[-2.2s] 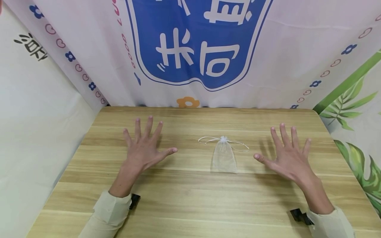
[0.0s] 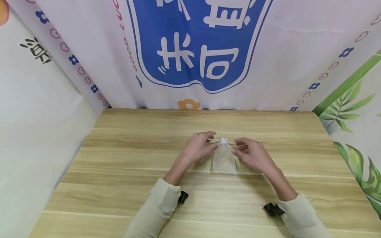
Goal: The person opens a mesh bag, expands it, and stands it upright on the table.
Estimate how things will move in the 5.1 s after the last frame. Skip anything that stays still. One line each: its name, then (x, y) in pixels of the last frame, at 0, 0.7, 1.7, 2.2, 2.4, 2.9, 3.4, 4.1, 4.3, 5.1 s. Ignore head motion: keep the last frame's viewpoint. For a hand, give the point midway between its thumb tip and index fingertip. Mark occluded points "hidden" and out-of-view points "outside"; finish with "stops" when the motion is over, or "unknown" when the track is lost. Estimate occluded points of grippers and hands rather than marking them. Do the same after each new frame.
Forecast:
sheer white mesh drawstring bag: (224, 158) (225, 161) (219, 155) (216, 155) (214, 156) (214, 158) (212, 159) (211, 156) (209, 154) (208, 154)
left hand: (212, 139) (215, 148) (207, 141) (202, 144) (202, 143) (204, 144) (204, 144) (198, 140) stops
right hand: (228, 146) (225, 150) (218, 143) (214, 143) (212, 144) (211, 143) (209, 143) (212, 140) (211, 140) (208, 138)

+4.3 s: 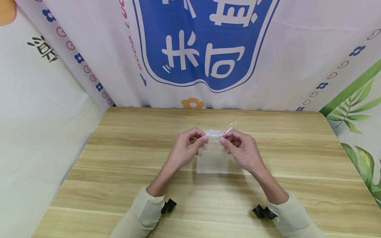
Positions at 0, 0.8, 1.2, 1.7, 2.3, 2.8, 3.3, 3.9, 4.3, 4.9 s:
sheer white mesh drawstring bag: (213, 153) (212, 154) (213, 153) (211, 155) (211, 154) (216, 150) (214, 155) (207, 153) (212, 162) (215, 165)
left hand: (203, 138) (200, 138) (198, 138) (200, 139) (198, 138) (194, 132) (201, 136) (198, 136) (205, 142) (207, 147)
right hand: (215, 140) (212, 138) (213, 136) (211, 138) (212, 136) (216, 133) (213, 137) (226, 127) (216, 139) (213, 148)

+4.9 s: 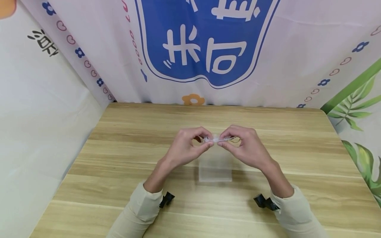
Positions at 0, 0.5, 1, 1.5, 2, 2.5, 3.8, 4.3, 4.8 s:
sheer white mesh drawstring bag: (215, 161) (217, 164) (217, 158) (214, 156) (212, 154) (214, 153) (216, 153) (215, 149) (218, 135)
left hand: (208, 142) (201, 146) (204, 146) (202, 145) (200, 144) (199, 146) (200, 132) (200, 127) (200, 128)
right hand: (213, 143) (216, 146) (217, 144) (216, 146) (218, 145) (218, 146) (221, 134) (223, 131) (233, 121)

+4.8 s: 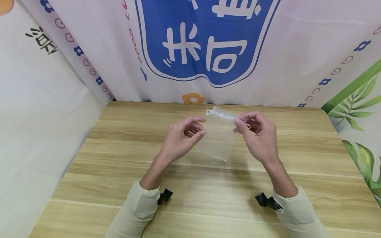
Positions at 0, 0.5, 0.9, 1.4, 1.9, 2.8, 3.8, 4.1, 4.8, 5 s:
sheer white mesh drawstring bag: (218, 135) (220, 128) (214, 135) (216, 145) (217, 135) (219, 145) (215, 139) stops
left hand: (200, 127) (198, 127) (201, 131) (207, 134) (198, 125) (206, 134) (199, 127) stops
right hand: (233, 121) (235, 119) (230, 122) (217, 138) (225, 129) (218, 133) (222, 128) stops

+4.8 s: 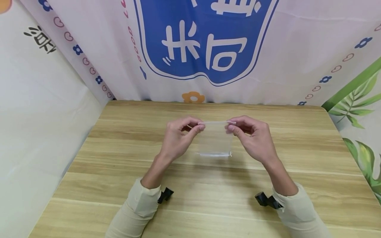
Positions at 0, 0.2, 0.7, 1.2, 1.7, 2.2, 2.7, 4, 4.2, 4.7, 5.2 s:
left hand: (198, 126) (198, 127) (200, 127) (199, 127) (203, 129) (203, 128) (205, 132) (206, 131) (206, 132) (207, 134) (205, 131)

